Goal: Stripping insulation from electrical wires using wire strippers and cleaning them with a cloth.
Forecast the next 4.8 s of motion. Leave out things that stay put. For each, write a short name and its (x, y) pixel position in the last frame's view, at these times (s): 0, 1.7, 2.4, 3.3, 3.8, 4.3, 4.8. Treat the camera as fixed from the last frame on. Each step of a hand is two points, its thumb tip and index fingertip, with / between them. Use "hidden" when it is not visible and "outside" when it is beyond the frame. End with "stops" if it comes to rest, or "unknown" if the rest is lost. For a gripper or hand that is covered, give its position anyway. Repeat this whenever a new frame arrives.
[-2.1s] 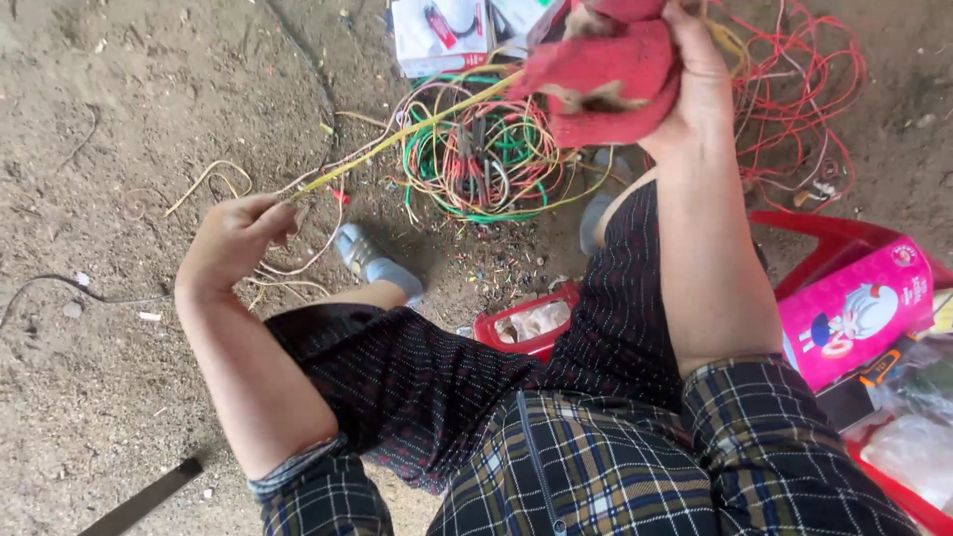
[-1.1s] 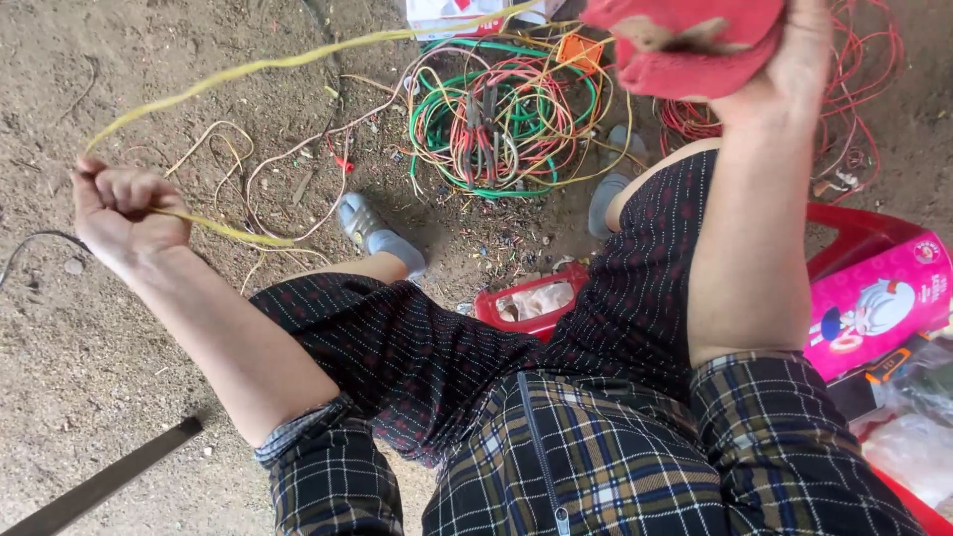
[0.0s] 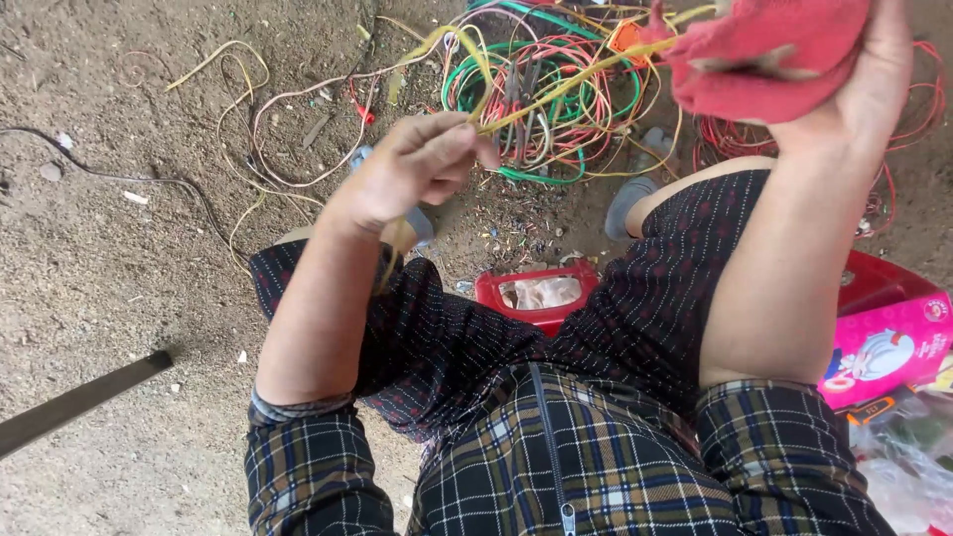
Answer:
red cloth with bear pattern: (767, 60) (758, 80) (816, 43) (583, 102) (564, 96) (555, 67) (683, 64)
yellow electrical cord: (514, 112) (290, 130) (226, 154) (476, 136) (540, 222) (473, 204) (477, 68)
left hand: (480, 137)/(506, 164) outside (185, 254)/(285, 260) (500, 163)/(503, 209) (518, 349)/(492, 401) (448, 414)/(438, 414) (393, 115)/(415, 105)
right hand: outside outside outside (567, 213)/(539, 176) (595, 103)/(591, 94) (597, 86)/(606, 112) (664, 47)/(673, 74)

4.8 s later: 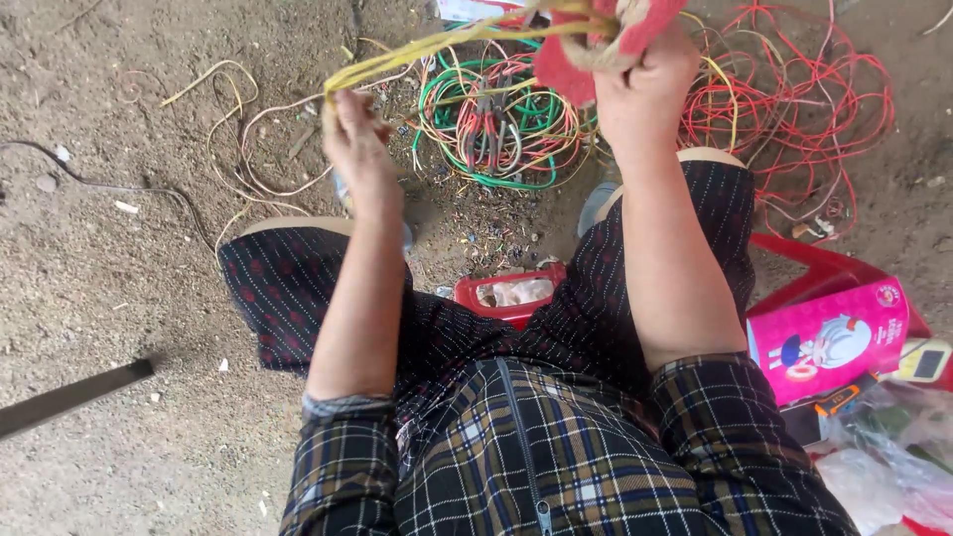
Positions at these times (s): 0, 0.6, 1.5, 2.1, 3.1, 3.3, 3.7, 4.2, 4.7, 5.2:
red cloth with bear pattern: (596, 45) (329, 297) (346, 170) (496, 91) (585, 33) (579, 38) (453, 144) (503, 99) (669, 24) (482, 112)
yellow electrical cord: (417, 52) (366, 158) (479, 168) (499, 6) (223, 10) (178, 46) (266, 83) (446, 138) (378, 105) (394, 112)
left hand: (346, 97)/(368, 91) (427, 118)/(431, 119) (507, 211)/(521, 184) (398, 120)/(388, 112) (82, 83)/(102, 114) (41, 129)/(60, 138) (217, 47)/(226, 66) (433, 90)/(437, 115) (341, 70)/(349, 93) (367, 103)/(355, 117)
right hand: (579, 31)/(586, 53) (354, 287)/(346, 288) (359, 216)/(378, 157) (536, 80)/(519, 44) (622, 33)/(590, 37) (621, 35)/(600, 37) (485, 121)/(458, 117) (541, 78)/(511, 63) (692, 17)/outside (529, 116)/(462, 67)

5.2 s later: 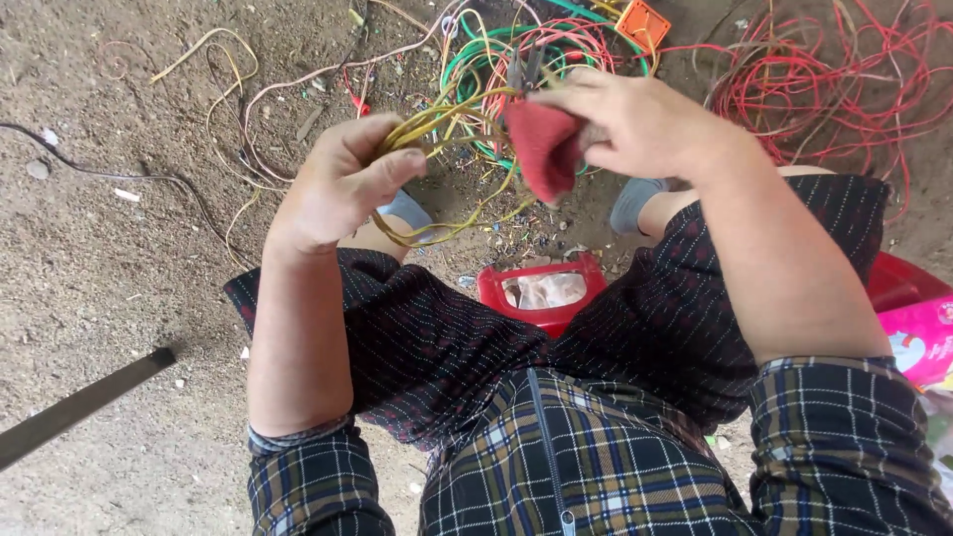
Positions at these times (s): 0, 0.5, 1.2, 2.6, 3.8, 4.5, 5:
red cloth with bear pattern: (543, 144) (594, 162) (673, 56) (767, 38) (750, 43) (681, 72) (730, 48)
yellow electrical cord: (447, 156) (461, 143) (602, 232) (482, 172) (508, 179) (497, 180) (364, 83)
left hand: (422, 160)/(407, 174) (497, 140)/(478, 162) (551, 234)/(538, 237) (444, 143)/(443, 146) (521, 207)/(520, 202) (459, 250)/(468, 242) (229, 45)/(231, 67)
right hand: (597, 148)/(523, 94) (590, 187)/(566, 141) (719, 60)/outside (768, 15)/(778, 3) (731, 42)/(749, 23) (734, 55)/(748, 20) unknown

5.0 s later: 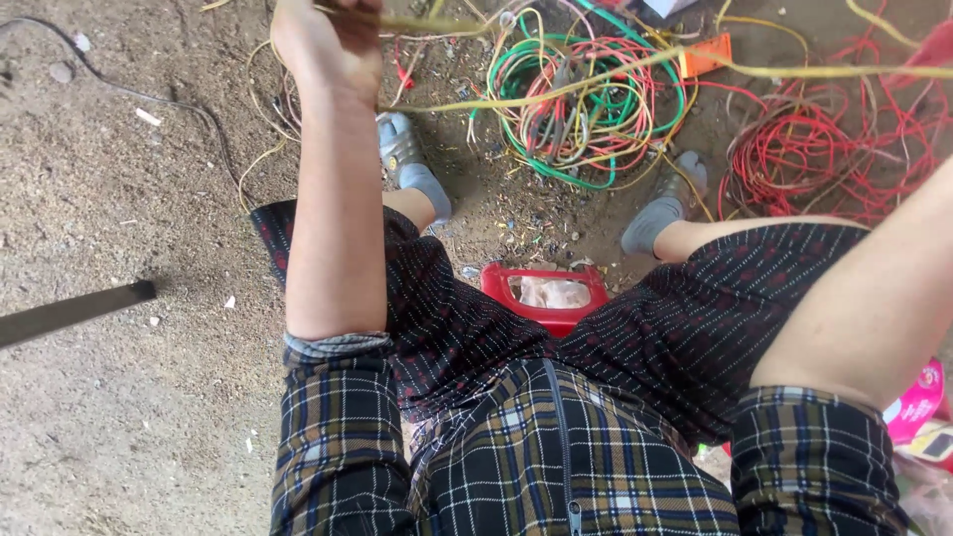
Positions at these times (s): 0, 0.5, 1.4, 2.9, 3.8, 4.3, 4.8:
red cloth with bear pattern: (781, 92) (844, 74) (756, 166) (724, 201) (754, 127) (721, 125) (603, 171)
yellow electrical cord: (447, 45) outside (564, 89) (538, 130) (587, 102) (538, 104) (519, 129)
left hand: outside outside (500, 94)/(517, 135) (478, 110)/(483, 114) (482, 87)/(526, 97) (550, 114)/(553, 132) (598, 161)/(617, 150)

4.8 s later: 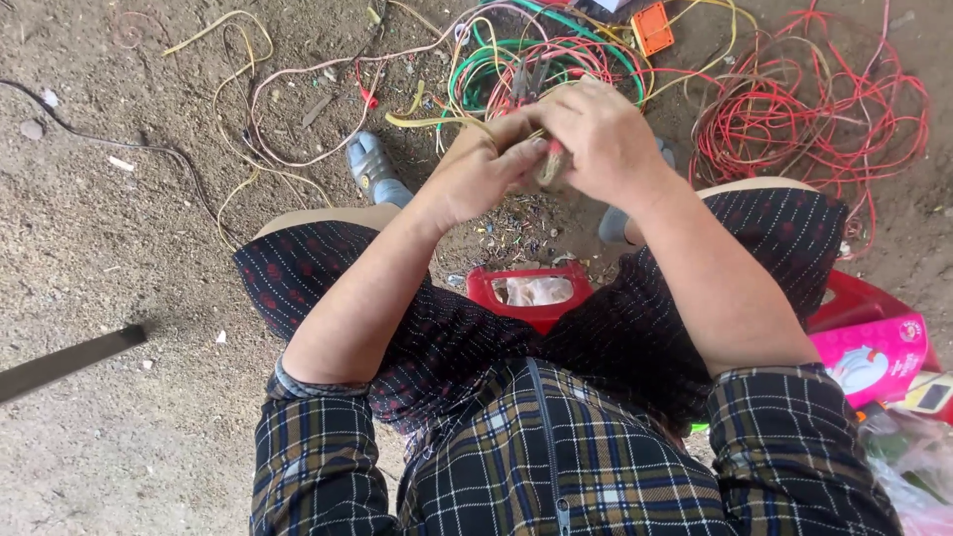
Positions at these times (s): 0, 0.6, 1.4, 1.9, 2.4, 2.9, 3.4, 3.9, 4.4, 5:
red cloth with bear pattern: (551, 156) (527, 118) (599, 82) (539, 121) (649, 80) (522, 245) (551, 268) (573, 211) (553, 147) (529, 163)
yellow electrical cord: (462, 124) (456, 138) (442, 83) (408, 80) (478, 78) (443, 174) (501, 330) (263, 271) (242, 92) (488, 142)
left hand: (540, 146)/(558, 133) (517, 140)/(536, 101) (359, 73)/(367, 121) (312, 43)/(359, 88) (393, 47)/(403, 103) (543, 253)/(545, 238) (521, 303)/(505, 309) (69, 291)/(98, 280) outside/(57, 86) (505, 152)/(492, 169)
right hand: (530, 150)/(530, 112) (533, 150)/(556, 40) (613, 48)/(622, 22) (564, 103)/(519, 85) (651, 57)/(659, 63) (545, 238)/(482, 215) (533, 306)/(514, 276) (565, 254)/(559, 241) (556, 145)/(558, 124) (546, 129)/(537, 126)

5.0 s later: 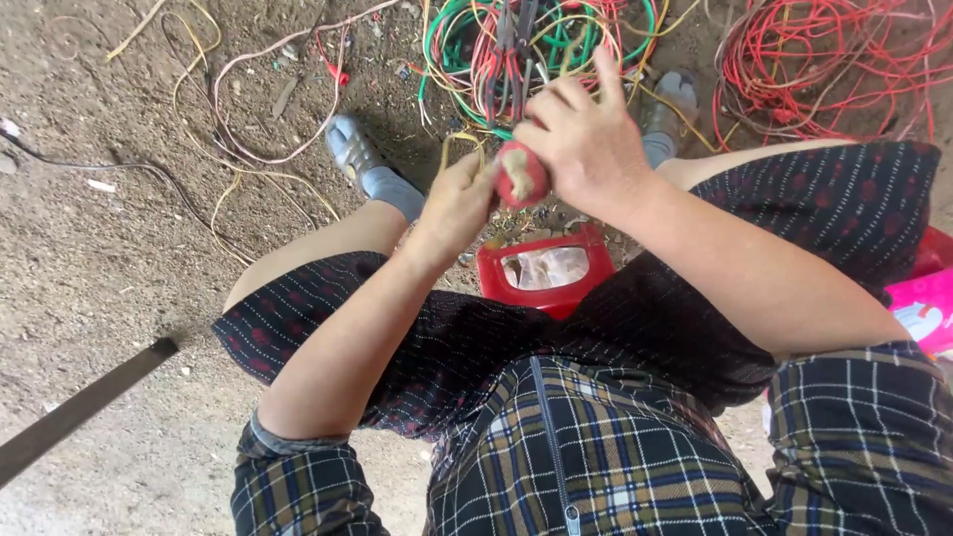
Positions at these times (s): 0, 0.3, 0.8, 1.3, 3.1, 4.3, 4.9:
red cloth with bear pattern: (520, 174) (577, 105) (628, 66) (691, 19) (826, 16) (569, 52) (569, 52)
yellow electrical cord: (469, 156) (494, 194) (331, 116) (245, 186) (237, 74) outside outside
orange socket box: (623, 12) (623, 12) (623, 12) (623, 12) outside outside outside
tangled red electrical cord: (819, 63) (819, 63) (819, 63) (819, 63) (819, 63) outside outside
left hand: (491, 163)/(478, 187) (474, 192)/(462, 206) (261, 149)/(281, 160) (45, 154)/(69, 147) (168, 9)/(180, 14) (335, 13)/outside outside
right hand: (535, 132)/(524, 129) (584, 121)/(580, 82) unknown

